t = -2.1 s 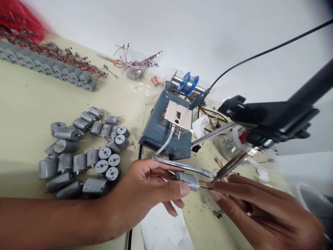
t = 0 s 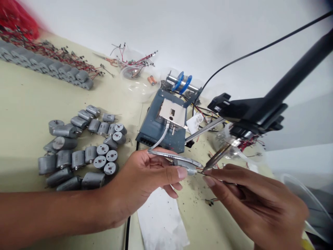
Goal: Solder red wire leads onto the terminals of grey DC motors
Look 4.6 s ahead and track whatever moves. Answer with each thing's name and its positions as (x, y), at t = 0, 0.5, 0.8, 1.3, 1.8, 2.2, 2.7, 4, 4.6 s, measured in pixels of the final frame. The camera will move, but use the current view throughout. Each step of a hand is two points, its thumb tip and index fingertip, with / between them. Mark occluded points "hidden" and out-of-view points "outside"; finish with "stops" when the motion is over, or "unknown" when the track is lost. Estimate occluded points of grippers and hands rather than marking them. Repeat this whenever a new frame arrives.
left hand: (201, 168)/(187, 164) (210, 175)/(188, 167) (207, 169)/(188, 172) (209, 170)/(190, 164) (209, 171)/(189, 162) (208, 169)/(191, 160) (210, 167)/(191, 162) (203, 181)/(188, 165) (207, 184)/(189, 160)
right hand: (207, 176)/(202, 177) (209, 175)/(205, 175) (210, 175)/(205, 175) (210, 176)/(207, 178) (208, 177)/(206, 177) (208, 173)/(206, 174) (210, 173)/(208, 173) (205, 177)/(204, 177) (210, 179)/(213, 181)

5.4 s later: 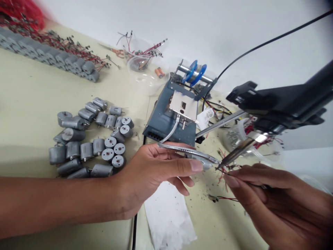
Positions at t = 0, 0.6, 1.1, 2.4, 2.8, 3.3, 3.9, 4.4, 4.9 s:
left hand: (226, 185)/(201, 153) (222, 183)/(205, 158) (220, 185)/(205, 161) (221, 186)/(198, 160) (221, 184)/(199, 162) (222, 178)/(201, 167) (223, 186)/(202, 158) (221, 187)/(195, 159) (223, 183)/(199, 167)

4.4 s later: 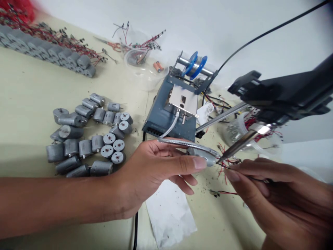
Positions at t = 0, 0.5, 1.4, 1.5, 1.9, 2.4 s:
left hand: (223, 180)/(196, 153) (225, 176)/(200, 161) (224, 179)/(199, 162) (225, 177)/(200, 162) (221, 179)/(197, 159) (220, 177)/(201, 159)

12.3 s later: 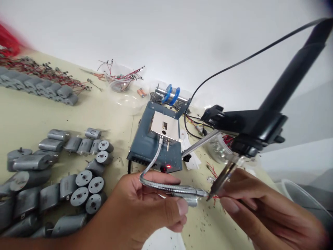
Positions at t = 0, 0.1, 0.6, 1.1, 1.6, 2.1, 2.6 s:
red wire lead: (223, 198) (222, 197) (224, 205) stops
left hand: (204, 207)/(185, 189) (203, 212)/(183, 189) (196, 193)/(186, 191) (202, 205)/(185, 185) (206, 209)/(187, 190) (210, 205)/(188, 187) (210, 208)/(187, 184)
right hand: (217, 195)/(218, 202) (216, 197)/(218, 203) (223, 198)/(226, 211) (222, 198)/(227, 210) (222, 203)/(223, 211) (219, 202)/(219, 206) (221, 202)/(222, 206)

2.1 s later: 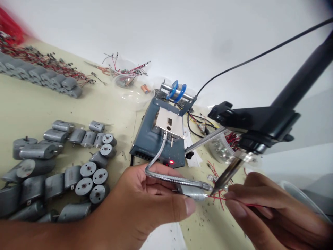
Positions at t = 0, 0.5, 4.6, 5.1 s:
left hand: (216, 198)/(193, 181) (217, 200)/(191, 179) (221, 213)/(194, 179) (224, 210)/(198, 181)

